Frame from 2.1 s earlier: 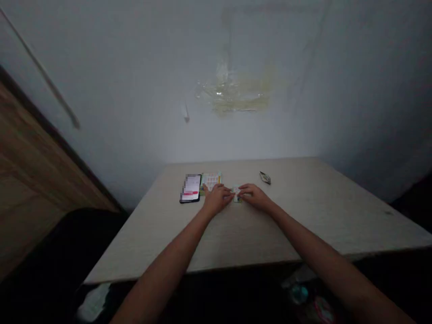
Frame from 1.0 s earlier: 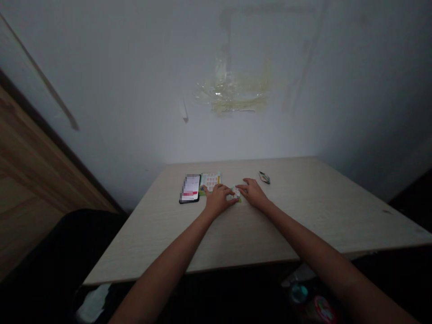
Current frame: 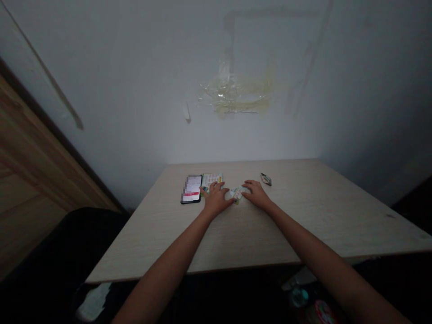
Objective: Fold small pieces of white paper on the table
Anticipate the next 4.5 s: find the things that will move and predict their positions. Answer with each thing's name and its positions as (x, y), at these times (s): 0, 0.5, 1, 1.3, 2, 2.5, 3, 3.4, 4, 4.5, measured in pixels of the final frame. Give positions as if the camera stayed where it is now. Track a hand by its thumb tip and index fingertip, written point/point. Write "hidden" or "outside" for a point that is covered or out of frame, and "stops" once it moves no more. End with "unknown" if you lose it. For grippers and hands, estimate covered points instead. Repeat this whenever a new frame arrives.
left hand: (235, 200)/(230, 192) (233, 199)/(233, 186) (231, 196)/(230, 196) (229, 193)/(229, 194) (235, 198)/(236, 196) stops
right hand: (243, 193)/(241, 186) (244, 191)/(244, 187) (244, 190)/(245, 189) (246, 188)/(245, 188) (246, 196)/(244, 196) (246, 196)/(246, 197) (246, 198)/(243, 198) (247, 199)/(242, 199) (248, 200)/(242, 200) (250, 202)/(242, 199)

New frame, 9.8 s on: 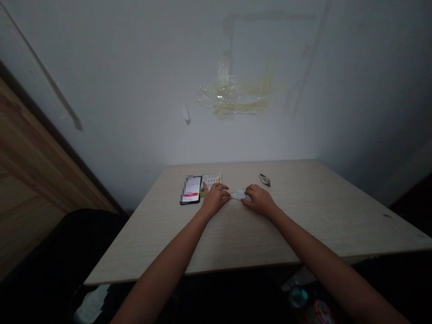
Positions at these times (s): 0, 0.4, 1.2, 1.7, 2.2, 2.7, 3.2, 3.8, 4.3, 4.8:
right hand: (243, 199)/(245, 195) (241, 201)/(236, 196) (241, 201)/(236, 197) (244, 198)/(239, 193) stops

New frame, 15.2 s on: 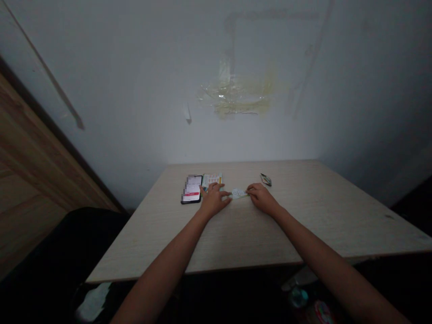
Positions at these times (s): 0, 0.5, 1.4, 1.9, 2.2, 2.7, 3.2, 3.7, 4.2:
right hand: (251, 194)/(244, 194) (248, 196)/(244, 194) (246, 191)/(246, 193) (246, 191)/(247, 192) (245, 191)/(247, 193) (245, 189)/(247, 192) (243, 192)/(247, 194) (243, 192)/(247, 194) (241, 195)/(240, 194)

